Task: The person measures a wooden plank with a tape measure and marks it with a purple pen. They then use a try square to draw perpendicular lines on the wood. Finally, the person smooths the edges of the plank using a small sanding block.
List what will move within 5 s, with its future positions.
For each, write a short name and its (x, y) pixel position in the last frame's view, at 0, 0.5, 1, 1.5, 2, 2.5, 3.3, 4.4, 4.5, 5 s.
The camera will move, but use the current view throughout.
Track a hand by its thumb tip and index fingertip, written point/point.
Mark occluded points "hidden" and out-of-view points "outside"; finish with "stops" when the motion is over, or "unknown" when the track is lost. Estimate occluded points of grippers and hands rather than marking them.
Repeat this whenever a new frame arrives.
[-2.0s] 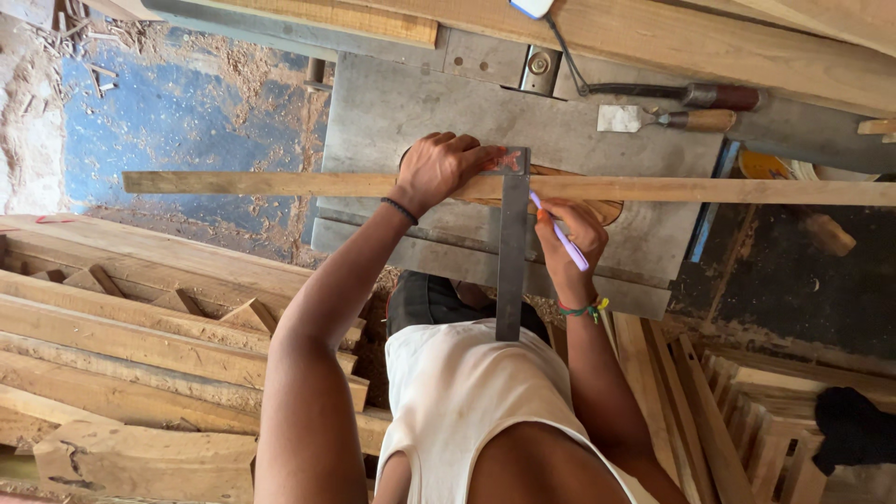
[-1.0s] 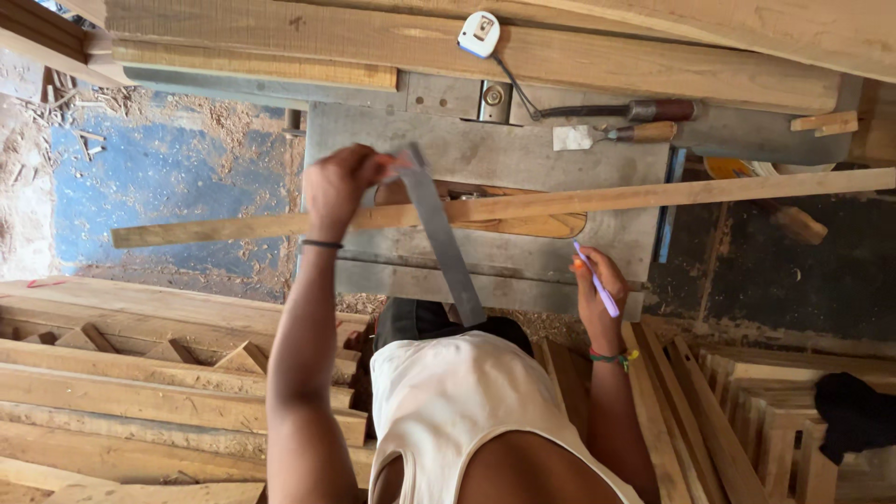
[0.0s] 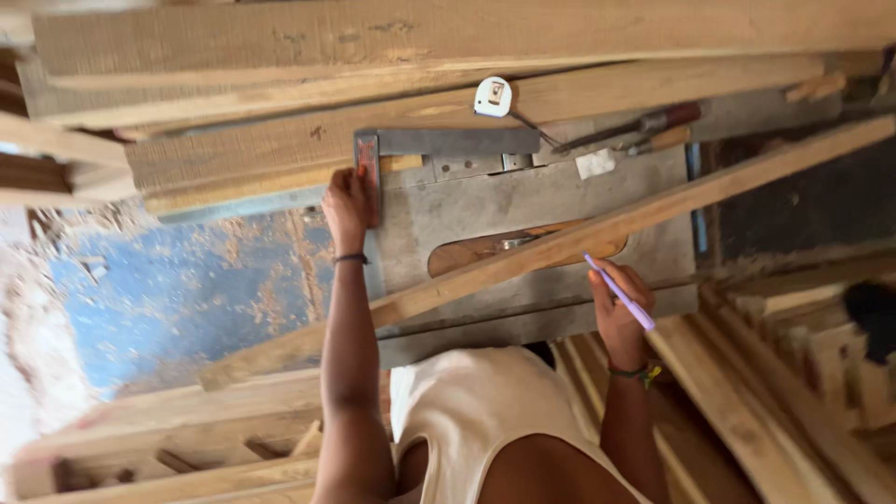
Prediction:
long narrow wooden plank: (539, 253) (539, 253) (539, 253) (538, 261) (532, 262) (616, 228) (616, 228) (744, 212) (752, 215) (755, 218)
metal try square: (413, 143) (413, 172) (438, 174) (438, 174) (438, 174) hidden hidden hidden hidden hidden
purple pen: (620, 293) (599, 313) (656, 307) (783, 163) (586, 187) (605, 184) stops
small wooden block tool: (815, 88) (815, 88) (815, 88) (815, 88) (815, 88) (827, 93) (821, 91) (809, 140) (804, 119) (770, 147)
left hand: (355, 173)/(352, 174) (354, 196)/(341, 192) (549, 234)/(534, 209) (621, 224)/(595, 211) (615, 228)/(591, 225) (711, 217)/(704, 229) (743, 191)/(733, 172) (797, 191)/(773, 167) (816, 181)/(774, 177) (810, 185)/(780, 196)
right hand: (590, 272)/(594, 261) (581, 294)/(584, 284) (657, 287)/(662, 275) (777, 183)/(787, 187) (618, 194)/(626, 175) (835, 103)/(835, 88) (838, 112)/(848, 88) (850, 137)/(829, 134) (839, 125)/(820, 120) (809, 153)/(787, 149)

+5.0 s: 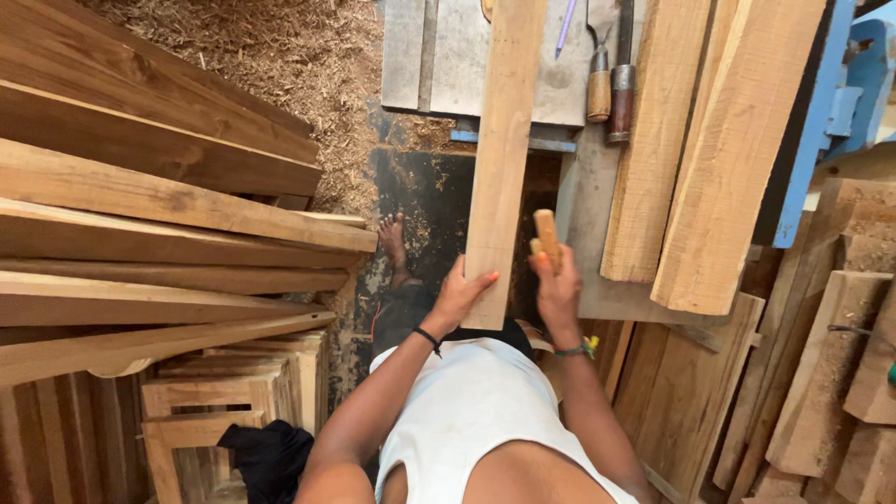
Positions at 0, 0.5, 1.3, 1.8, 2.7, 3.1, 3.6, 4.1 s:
long narrow wooden plank: (504, 140) (523, 138) (524, 148) (528, 146) (518, 97) (517, 103) (515, 115) (514, 120)
small wooden block tool: (546, 241) (555, 226) (538, 209) (548, 222) (509, 241) (507, 245) (503, 254) (500, 256)
left hand: (494, 275)/(482, 261) (524, 287)/(509, 266) (491, 260)/(503, 262) (500, 255)/(525, 262) (484, 205)/(511, 214) (484, 215)/(512, 225) stops
right hand: (542, 254)/(545, 246) (546, 240)/(551, 235) (531, 223)/(533, 216) (548, 238)/(553, 223) (527, 246)/(524, 229) (515, 255)/(519, 234) (516, 260)/(511, 241) (512, 263)/(506, 242)

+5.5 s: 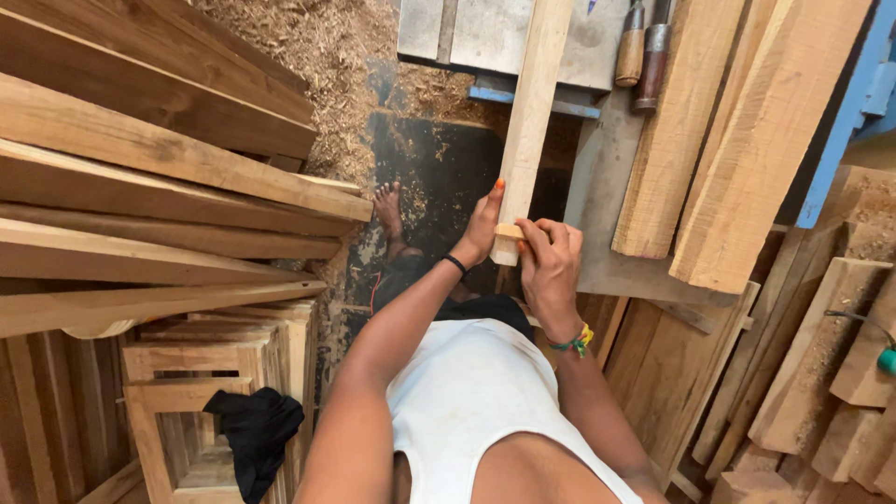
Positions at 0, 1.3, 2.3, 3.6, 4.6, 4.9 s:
long narrow wooden plank: (531, 119) (532, 111) (535, 119) (539, 114) (508, 139) (513, 124)
small wooden block tool: (514, 232) (535, 144) (517, 222) (540, 156) (605, 225) (593, 181)
left hand: (497, 183)/(521, 196) (501, 173)/(524, 194) (500, 179)/(517, 195) (502, 182)/(520, 200) (463, 246)/(487, 263) (457, 205)/(458, 206)
right hand: (521, 242)/(520, 222) (531, 158)/(548, 133) (510, 230)/(528, 211) (530, 167)/(549, 146) (595, 227)/(609, 218) (580, 182)/(601, 175)

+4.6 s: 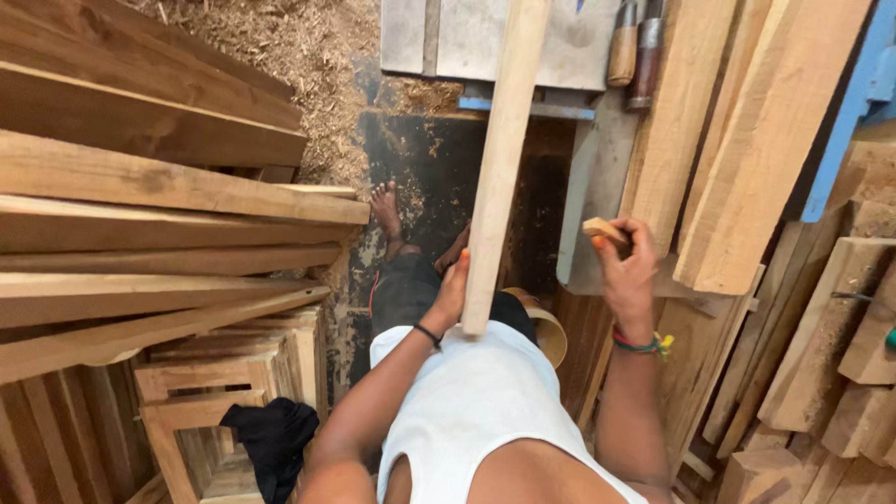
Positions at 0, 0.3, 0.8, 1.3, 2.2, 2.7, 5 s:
long narrow wooden plank: (504, 147) (508, 136) (515, 120) (479, 126) (491, 89) (501, 35) (496, 47)
small wooden block tool: (608, 234) (594, 190) (605, 139) (639, 197) outside outside outside
left hand: (465, 255)/(490, 269) (456, 218)/(457, 217) (593, 61)/outside (496, 51)/outside (525, 34)/outside (503, 22)/outside (495, 13)/outside
right hand: (598, 236)/(611, 226) (581, 192)/(601, 183) (592, 136)/(612, 135) (629, 194)/(646, 188) outside outside outside

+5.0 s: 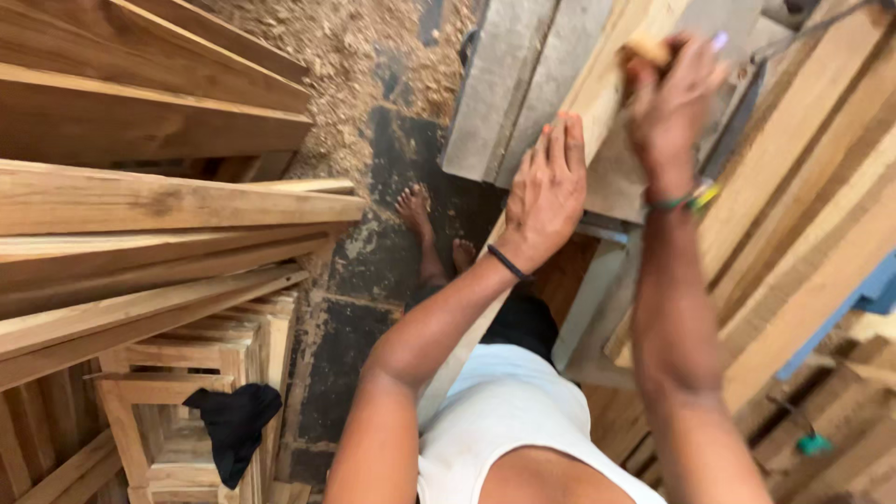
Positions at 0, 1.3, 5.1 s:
long narrow wooden plank: (553, 175) (567, 145) (572, 151)
left hand: (566, 164)/(566, 113) (578, 148)/(576, 97) (603, 134)/(599, 70)
right hand: (650, 71)/(671, 51) outside outside

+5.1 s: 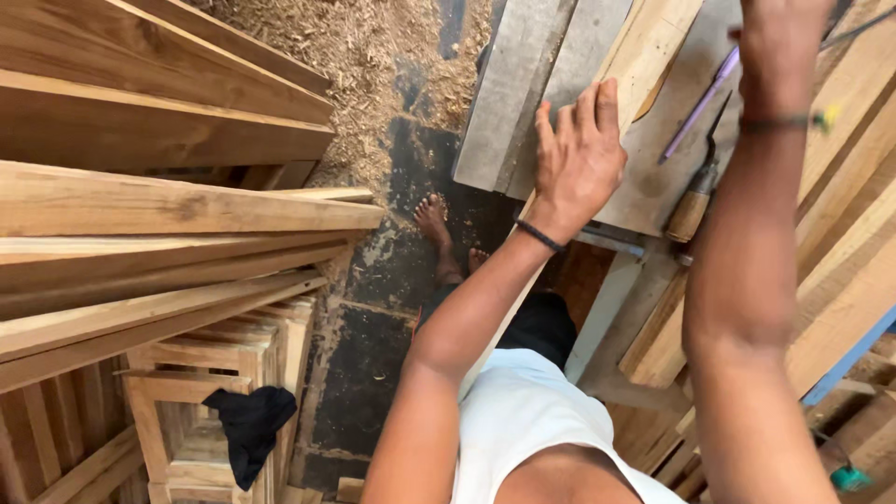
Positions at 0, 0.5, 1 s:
long narrow wooden plank: (577, 154) (560, 165) (561, 149)
purple pen: (703, 101) (703, 101) (713, 59)
small wooden block tool: hidden (643, 178) (655, 150)
left hand: (610, 137)/(604, 72) (608, 118)/(603, 51) (600, 113)/(594, 53)
right hand: outside (649, 181)/(680, 173) (664, 102)/(689, 114)

